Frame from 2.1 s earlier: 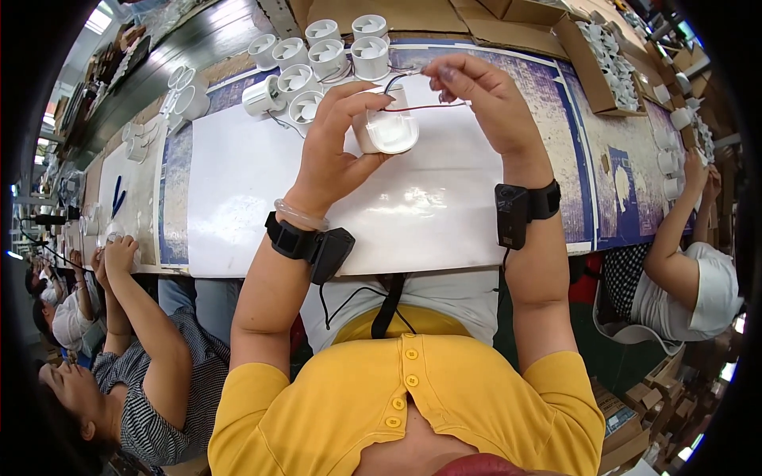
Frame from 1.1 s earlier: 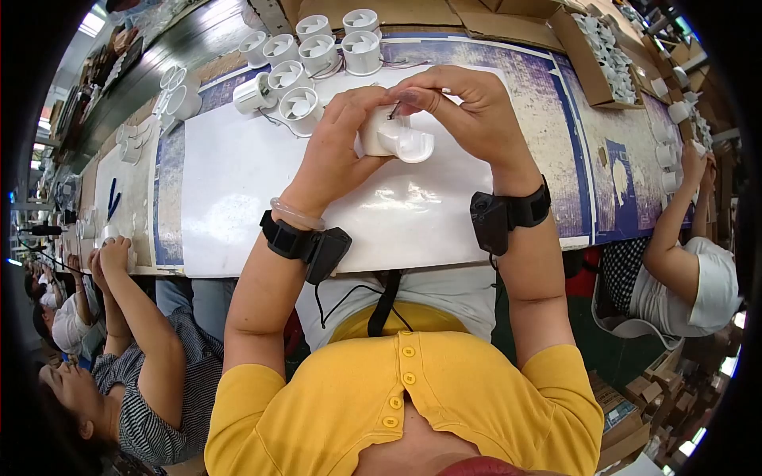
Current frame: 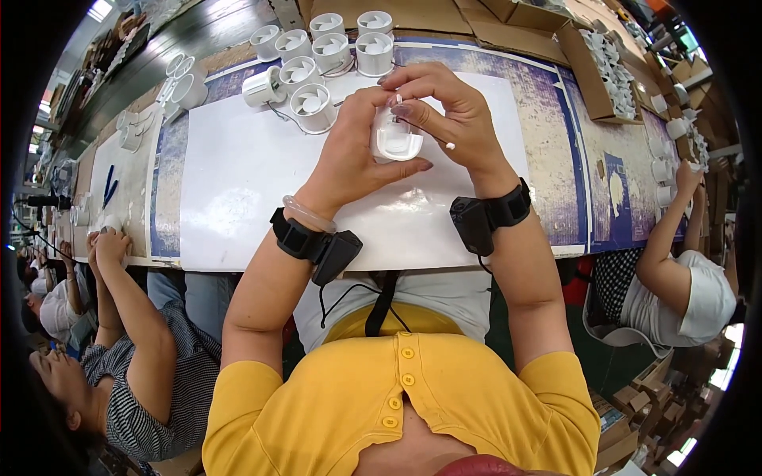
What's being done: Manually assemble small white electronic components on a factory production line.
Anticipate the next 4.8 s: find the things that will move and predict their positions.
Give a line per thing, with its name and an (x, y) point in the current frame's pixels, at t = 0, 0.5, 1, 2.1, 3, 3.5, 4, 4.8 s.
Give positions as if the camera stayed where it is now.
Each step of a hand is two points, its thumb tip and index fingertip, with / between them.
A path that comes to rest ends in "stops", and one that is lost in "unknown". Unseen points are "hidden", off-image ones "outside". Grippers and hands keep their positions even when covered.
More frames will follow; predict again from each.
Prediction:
white handheld fan housing with wires: (395, 131) (402, 136) (401, 143) (389, 138) (401, 141) (378, 121) (372, 133) (399, 114)
left hand: (417, 164)/(398, 98) (420, 158)/(404, 99) (414, 167)/(409, 112) (419, 163)/(392, 102) (428, 168)/(402, 106) (420, 148)/(378, 89) (427, 151)/(368, 87) (433, 142)/(379, 84)
right hand: (397, 111)/(392, 102) (404, 88)/(396, 83) (415, 119)/(400, 100) (417, 84)/(398, 70) (395, 108)/(384, 100) (405, 91)/(387, 77) (408, 86)/(385, 80) (433, 72)/(399, 82)

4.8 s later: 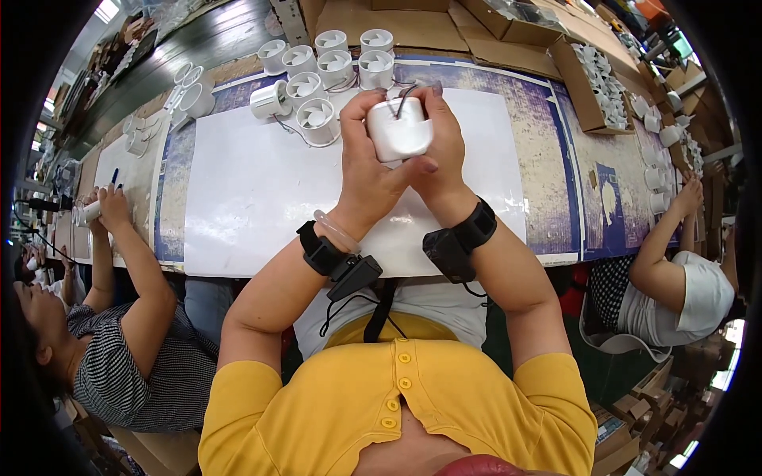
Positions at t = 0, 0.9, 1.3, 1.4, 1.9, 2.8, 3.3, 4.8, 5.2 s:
white handheld fan housing with wires: (399, 129) (409, 127) (393, 119) (392, 120) (411, 137) (423, 118) (421, 117) (429, 123) (166, 139)
left hand: (430, 155)/(380, 100) (441, 178)/(388, 99) (401, 145)/(377, 93) (396, 146)/(377, 94) (410, 137)/(396, 96) (447, 141)/(413, 87) (428, 153)/(407, 94) (397, 151)/(374, 101) (166, 164)/(143, 164)
right hand: (431, 89)/(399, 98) (479, 88)/(421, 90) (501, 83)/(457, 68) (475, 96)/(431, 76) (476, 92)/(422, 97) (474, 79)/(436, 81) (471, 79)/(425, 90) (493, 116)/(444, 71) (484, 102)/(439, 65)

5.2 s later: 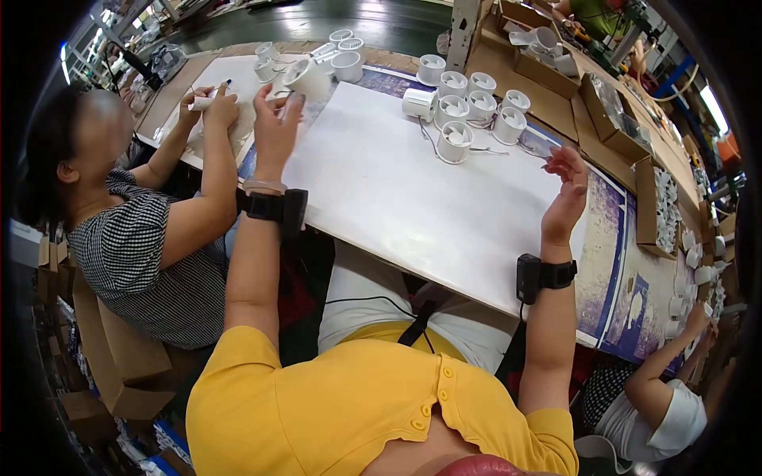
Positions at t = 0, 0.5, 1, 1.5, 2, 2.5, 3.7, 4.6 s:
white handheld fan housing with wires: (305, 81) (275, 99) stops
white fan housing with grille and handle: (346, 67) (346, 67) (349, 59) (408, 160) (399, 163) (396, 152) (431, 147) (515, 160)
left hand: (300, 101)/(275, 88) (287, 95)/(266, 72) (343, 67)/(342, 54) (393, 169)/(390, 148) (373, 180)/(378, 154) (377, 173)/(375, 146) (406, 175)/(428, 153) (497, 180)/(503, 166)
right hand: (587, 187)/(563, 146) (577, 185)/(555, 147) (563, 183)/(540, 148) (558, 180)/(531, 149) (553, 175)/(526, 152) (547, 172)/(522, 152) (533, 169)/(515, 152) (584, 163)/(565, 147)

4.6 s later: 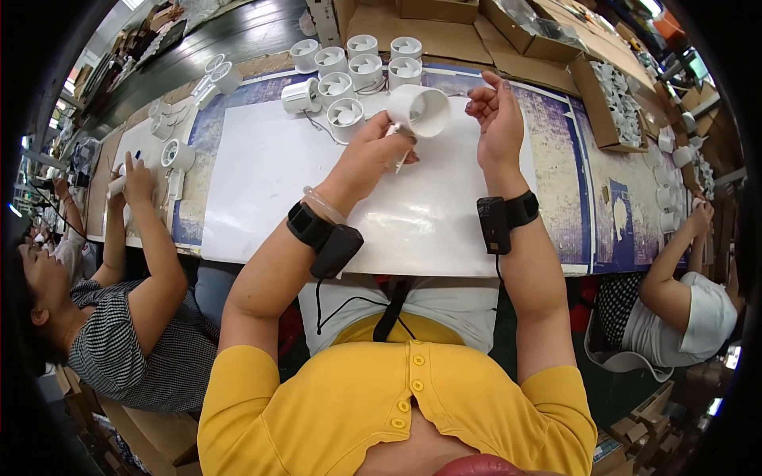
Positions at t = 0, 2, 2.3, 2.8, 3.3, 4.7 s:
white fan housing with grille and handle: (418, 112) (354, 94) (354, 96) (355, 93) (380, 102) (383, 105)
white fan motor insert with wires: (405, 73) (447, 77) (454, 74) (431, 81) (428, 115) hidden
left hand: (407, 141)/(412, 122) (361, 127)/(351, 87) (356, 131)/(348, 83) (359, 127)/(349, 90) (384, 130)/(373, 101) (379, 130)/(381, 113)
right hand: (503, 83)/(477, 74) (470, 81)/(450, 70) (473, 78)/(456, 72) (436, 91)/(448, 78) (428, 112)/(446, 101) (417, 131)/(407, 122)

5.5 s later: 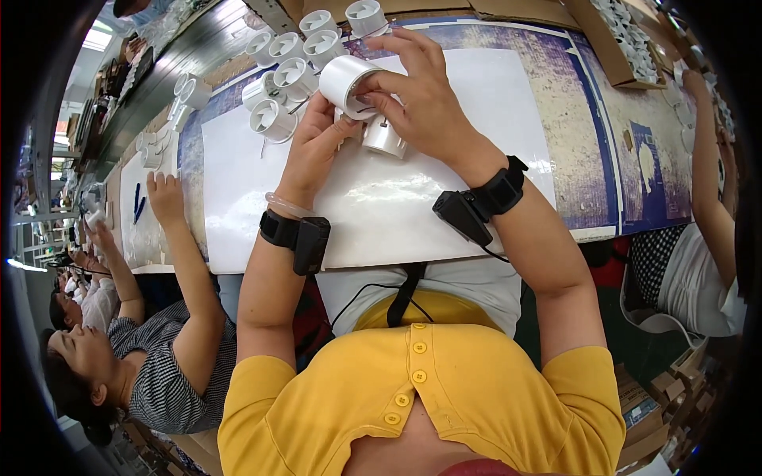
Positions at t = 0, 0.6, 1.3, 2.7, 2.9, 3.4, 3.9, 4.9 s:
white fan housing with grille and handle: (351, 86) (359, 85) (358, 84) (353, 81) (340, 75) (348, 83) (372, 108) (368, 111)
white fan motor insert with wires: (386, 136) (386, 136) (386, 136) (383, 131) (380, 116) (389, 84) (390, 90) (367, 95)
left hand: (351, 114)/(348, 81) (354, 113)/(346, 78) (351, 109)/(350, 78) (344, 106)/(337, 77) (335, 104)/(326, 71) (348, 108)/(338, 81) (369, 124)/(358, 94) (352, 123)/(354, 119)
right hand: (370, 96)/(365, 88) (374, 101)/(365, 93) (373, 110)/(362, 100) (371, 103)/(373, 72) (377, 94)/(386, 65) (381, 96)/(371, 61) (391, 100)/(360, 71) (372, 101)/(343, 78)

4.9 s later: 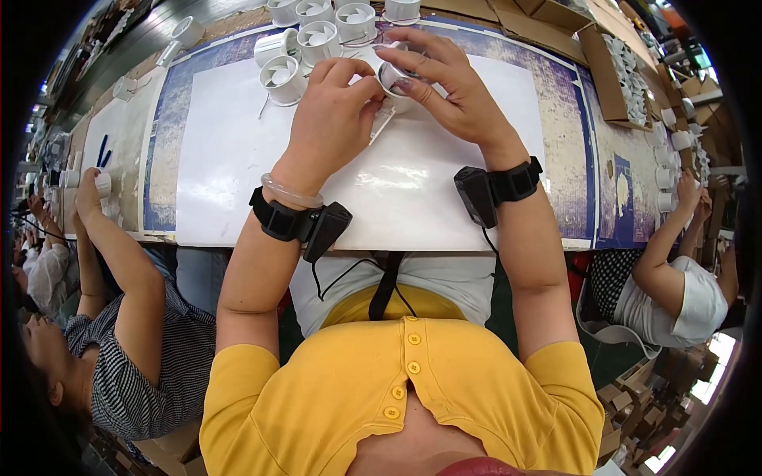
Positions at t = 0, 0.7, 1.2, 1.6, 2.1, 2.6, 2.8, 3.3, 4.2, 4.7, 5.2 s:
white fan housing with grille and handle: (395, 93) (401, 96) (420, 108) (414, 116) (397, 109) (372, 86) (370, 85) (376, 88) (382, 98) stops
white fan motor insert with wires: (402, 76) (405, 82) (435, 84) (425, 87) (402, 74) (374, 63) (372, 64) (381, 66) (391, 78) (383, 73) (385, 73)
left hand: (372, 101)/(376, 97) (381, 130)/(383, 121) (388, 80)/(410, 73) (390, 89)/(403, 73) (377, 68)/(392, 53) (383, 71)/(359, 41) (384, 73)/(358, 41) (400, 86)/(365, 44) (403, 97)/(375, 57) (363, 63)/(372, 55) (363, 64)/(372, 56)
right hand: (404, 83)/(383, 53) (408, 101)/(385, 57) (429, 83)/(399, 51) (416, 68)/(386, 64) (413, 68)/(390, 57) (408, 105)/(406, 91) (409, 104)/(408, 93) (405, 103)/(410, 101) (414, 114)/(413, 118) (411, 103)/(404, 91) (406, 103)/(403, 103)

